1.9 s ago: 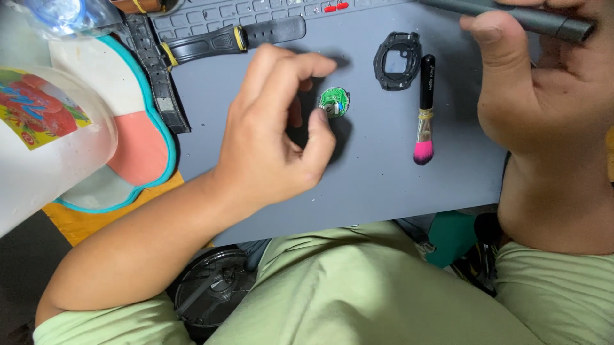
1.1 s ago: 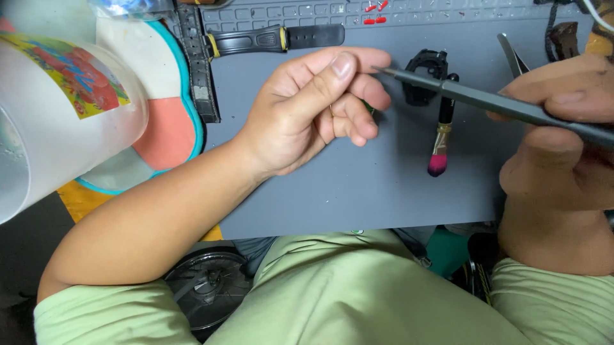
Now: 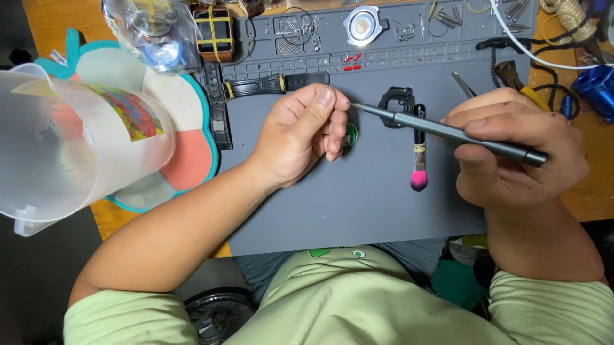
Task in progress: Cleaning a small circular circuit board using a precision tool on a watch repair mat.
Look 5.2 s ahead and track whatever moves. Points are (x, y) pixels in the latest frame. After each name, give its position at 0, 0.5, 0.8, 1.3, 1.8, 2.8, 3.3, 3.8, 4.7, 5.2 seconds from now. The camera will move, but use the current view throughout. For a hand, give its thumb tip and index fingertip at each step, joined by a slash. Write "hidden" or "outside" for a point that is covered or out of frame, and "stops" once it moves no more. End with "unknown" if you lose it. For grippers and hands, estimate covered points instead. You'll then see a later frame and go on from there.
dark gray precision screwdriver: (451, 133) (446, 135) (442, 137) (436, 144) (430, 145) (434, 141) (453, 121) (446, 124) (435, 149) (429, 152)
left hand: (331, 94)/(345, 110) (335, 97)/(351, 113) (336, 97)/(352, 110) (336, 97)/(350, 115) (336, 96)/(351, 109) (328, 92)/(357, 96) (381, 209)/(352, 206) (373, 181)/(352, 135) (375, 183)/(346, 149) (370, 172)/(351, 132)
right hand: (458, 146)/(476, 125) (453, 148)/(473, 126) (447, 148)/(464, 128) (443, 159)/(458, 140) (432, 164)/(451, 143) (440, 163)/(457, 139) (460, 129)/(477, 111) (450, 132)/(470, 110) (429, 172)/(436, 144) (427, 178)/(432, 146)

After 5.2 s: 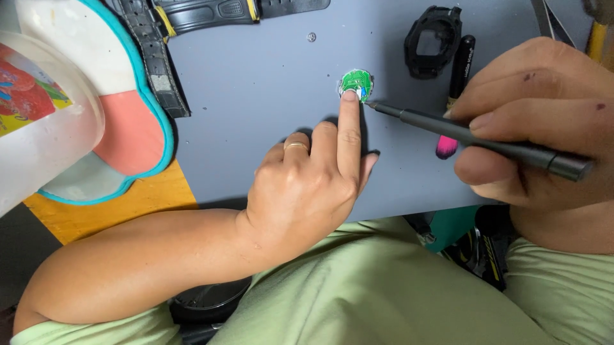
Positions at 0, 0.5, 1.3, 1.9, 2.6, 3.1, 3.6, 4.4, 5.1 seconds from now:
dark gray precision screwdriver: (475, 137) (471, 134) (469, 136) (467, 135) (468, 137) (469, 138) (464, 137) (407, 149) (411, 151)
left hand: (375, 153)/(349, 95) (324, 147)/(349, 91) (321, 145)/(349, 91) (321, 146)/(349, 92) (321, 146)/(349, 93) (321, 146)/(349, 92) (321, 146)/(349, 92) (325, 153)/(350, 104) (326, 162)/(340, 116)
right hand: (466, 180)/(481, 128) (459, 172)/(470, 126) (456, 171)/(472, 127) (457, 168)/(464, 131) (458, 180)/(469, 126) (455, 183)/(468, 132) (455, 177)/(465, 125) (402, 191)/(432, 145) (410, 176)/(426, 123)

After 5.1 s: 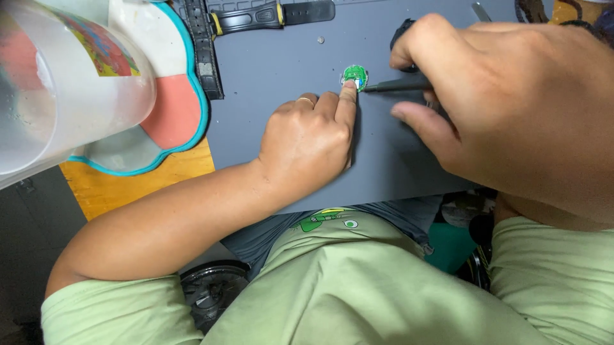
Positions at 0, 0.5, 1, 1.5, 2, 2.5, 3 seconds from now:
right hand: (409, 109)/(417, 58) (423, 101)/(439, 90) (418, 94)/(466, 81) (439, 84)/(469, 82) (429, 90)/(489, 82) (421, 100)/(486, 88) (415, 114)/(419, 82)

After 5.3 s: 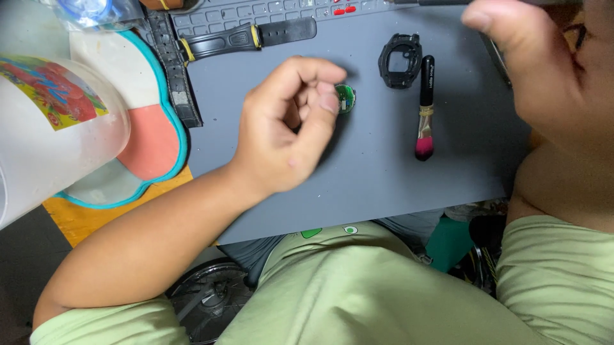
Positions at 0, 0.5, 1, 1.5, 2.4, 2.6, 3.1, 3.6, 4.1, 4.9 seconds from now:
dark gray precision screwdriver: hidden (466, 87) (477, 95) (594, 25) (545, 74) (549, 94) (522, 106) (516, 106) (509, 104) (509, 88)
left hand: (328, 95)/(339, 80) (313, 65)/(352, 62) (323, 70)/(339, 76) (329, 72)/(343, 72) (327, 68)/(347, 61) (327, 72)/(348, 61) (331, 78)/(354, 70) (334, 79)/(357, 70) (331, 78)/(355, 69) (388, 212)/(359, 203)

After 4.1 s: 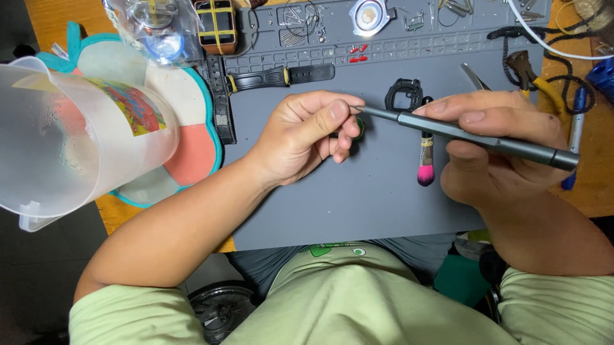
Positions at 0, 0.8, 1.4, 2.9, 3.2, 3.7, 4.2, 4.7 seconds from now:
dark gray precision screwdriver: (468, 134) (468, 123) (427, 140) (412, 130) (396, 132) (399, 131) (397, 133) (403, 132)
left hand: (341, 111)/(361, 105) (385, 224)/(361, 215) (373, 172)/(356, 128) (371, 173)/(354, 131) (372, 180)/(355, 135) stops
right hand: (458, 141)/(472, 121) (460, 130)/(467, 106) (405, 142)/(405, 119) (381, 143)/(398, 118) (399, 142)/(414, 122) (382, 142)/(418, 115) (404, 137)/(416, 124) (395, 150)/(413, 122)

